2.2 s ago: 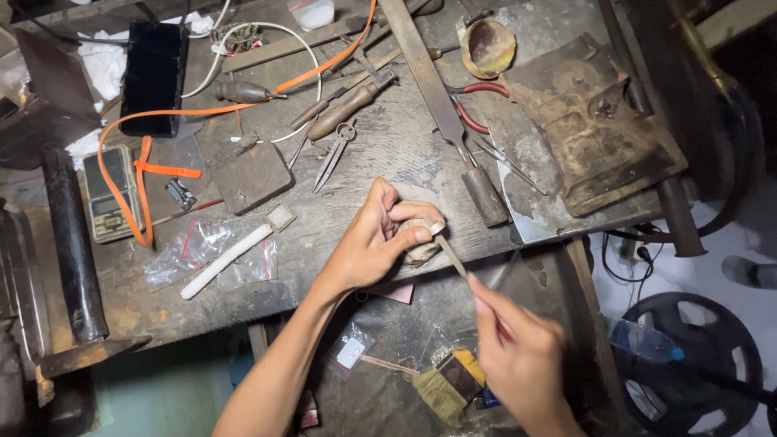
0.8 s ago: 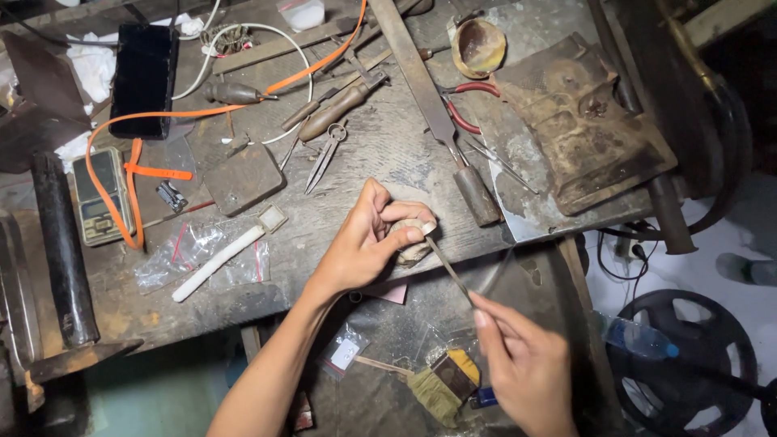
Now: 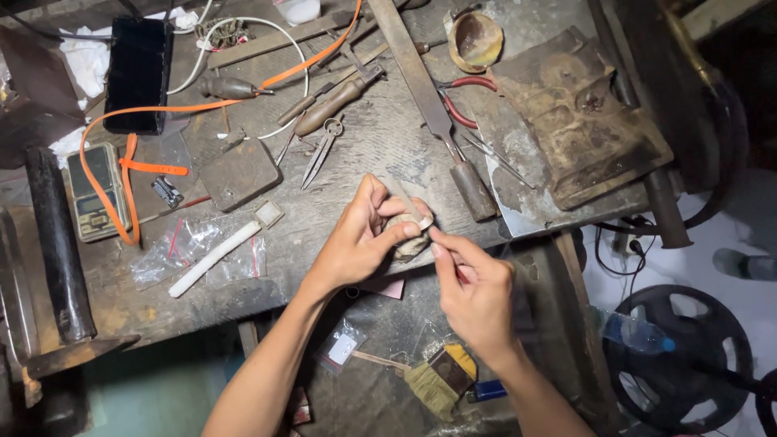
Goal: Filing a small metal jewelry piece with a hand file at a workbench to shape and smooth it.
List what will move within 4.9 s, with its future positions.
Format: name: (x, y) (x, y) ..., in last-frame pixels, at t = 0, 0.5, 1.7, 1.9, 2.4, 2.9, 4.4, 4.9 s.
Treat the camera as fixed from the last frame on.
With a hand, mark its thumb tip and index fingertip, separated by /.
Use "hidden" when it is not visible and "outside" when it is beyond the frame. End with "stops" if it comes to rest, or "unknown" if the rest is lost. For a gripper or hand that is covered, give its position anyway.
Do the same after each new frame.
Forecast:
slim metal hand file: (414, 212) (416, 214) (448, 276) (424, 226) (423, 225) (421, 222) (450, 275) (451, 274)
right hand: (441, 251)/(429, 234) (437, 251)/(430, 236) (469, 324)/(461, 295) (438, 268)/(437, 243) (439, 266)/(438, 242) (436, 261)/(435, 239) (474, 322)/(463, 299) (469, 321)/(459, 298)

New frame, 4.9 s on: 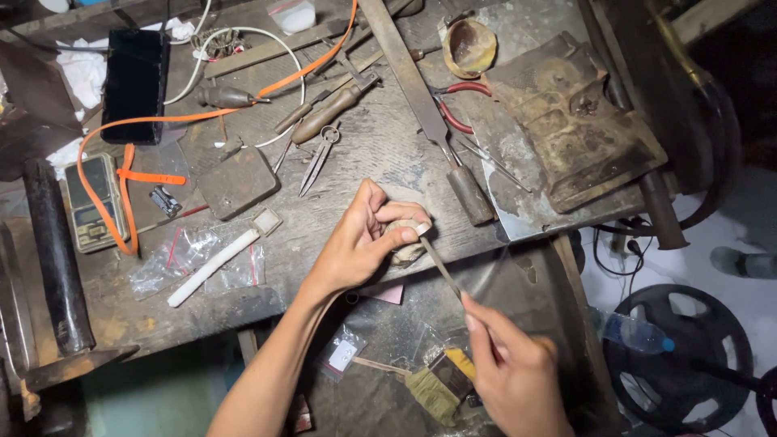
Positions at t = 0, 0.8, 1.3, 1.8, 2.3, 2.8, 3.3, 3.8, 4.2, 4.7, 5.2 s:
slim metal hand file: (449, 278) (425, 240) (425, 243) (428, 248) (428, 252) (433, 264) (440, 271) (441, 276) (424, 247) (420, 223) (420, 233)
right hand: (468, 325)/(458, 302) (445, 282)/(436, 261) (444, 287)/(434, 264) (449, 296)/(438, 267) (447, 299)/(437, 272) (450, 308)/(438, 285) (461, 314)/(449, 286) (455, 324)/(443, 300) (441, 291)/(429, 267) (443, 269)/(437, 237) (444, 275)/(437, 252)

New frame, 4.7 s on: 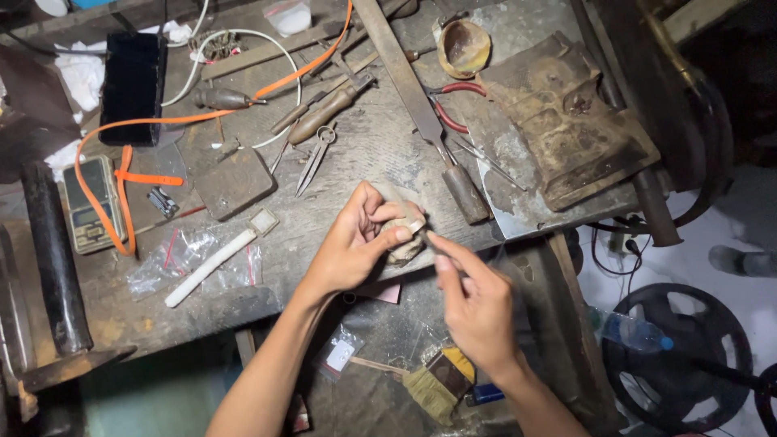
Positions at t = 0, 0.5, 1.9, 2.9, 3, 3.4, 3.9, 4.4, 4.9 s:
slim metal hand file: (416, 222) (417, 232) (436, 267) (440, 263) (416, 229) (438, 266) (431, 256) (425, 247) (417, 239)
right hand: (439, 268)/(434, 236) (441, 274)/(433, 251) (456, 312)/(450, 286) (460, 303)/(457, 278) (441, 263)/(434, 244) (456, 308)/(452, 282) (453, 299)/(446, 275) (450, 287)/(437, 267) (440, 277)/(426, 263)

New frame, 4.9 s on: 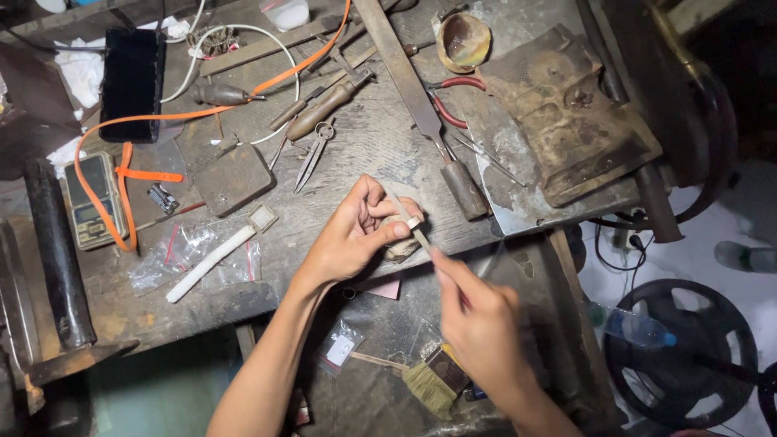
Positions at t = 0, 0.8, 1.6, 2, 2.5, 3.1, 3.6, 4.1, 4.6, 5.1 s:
slim metal hand file: (419, 235) (447, 269) (404, 210) (407, 212) (407, 214) (436, 259) (438, 262) (444, 268) (458, 287) (444, 272)
left hand: (407, 227)/(373, 212) (406, 226)/(371, 213) (406, 224)/(371, 210) (410, 227)/(376, 213) (407, 225)/(371, 212) (406, 225)/(367, 210) (407, 224)/(369, 213) (407, 224)/(368, 213) (406, 226)/(379, 210) (414, 231)/(420, 218)
right hand: (441, 273)/(428, 259) (474, 321)/(464, 292) (434, 252)/(423, 232) (439, 255)/(425, 237) (437, 255)/(426, 235) (462, 310)/(449, 281) (462, 310)/(453, 281) (470, 316)/(458, 288) (487, 336)/(479, 307) (473, 315)/(464, 291)

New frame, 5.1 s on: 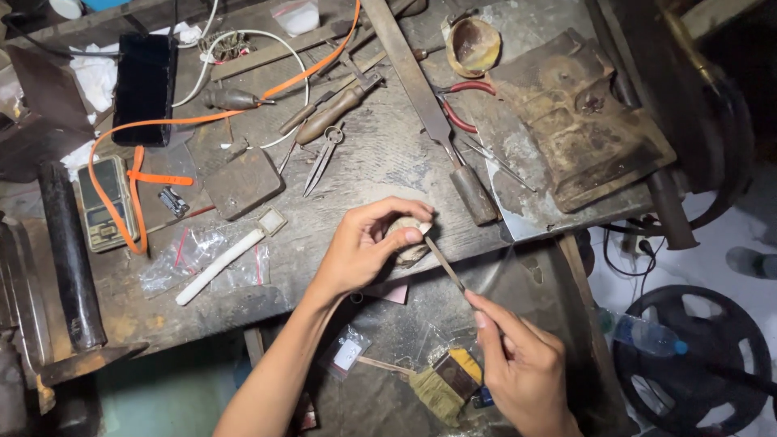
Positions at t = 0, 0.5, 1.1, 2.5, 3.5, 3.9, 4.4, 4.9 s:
slim metal hand file: (452, 274) (448, 271) (444, 260) (451, 278) (449, 276) (438, 263) (449, 276) (449, 274)
left hand: (422, 233)/(428, 220) (416, 228)/(388, 203) (416, 228)/(380, 210) stops
right hand: (480, 318)/(472, 294) (468, 315)/(462, 289) (467, 300)/(459, 280) (475, 320)/(464, 297) (473, 320)/(461, 298) (461, 311)/(448, 285) (471, 320)/(457, 299) (470, 317)/(460, 297)

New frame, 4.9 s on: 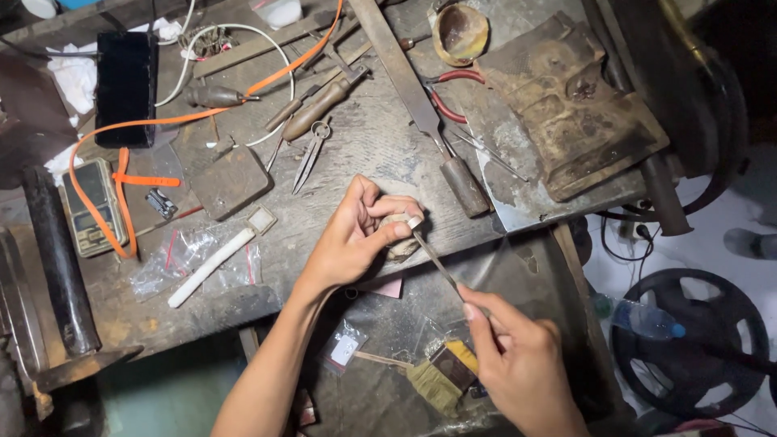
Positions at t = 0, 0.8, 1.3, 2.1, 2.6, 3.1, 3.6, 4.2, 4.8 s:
slim metal hand file: (444, 272) (419, 241) (403, 215) (424, 251) (433, 265) (441, 275) (442, 276) (425, 244) (406, 217)
right hand: (467, 315)/(456, 295) (443, 281)/(431, 255) (430, 251)/(413, 235) (446, 298)/(436, 268) (455, 310)/(446, 281) (465, 320)/(449, 299) (465, 323)/(449, 302) (452, 285)/(438, 264) (426, 256)/(422, 233)

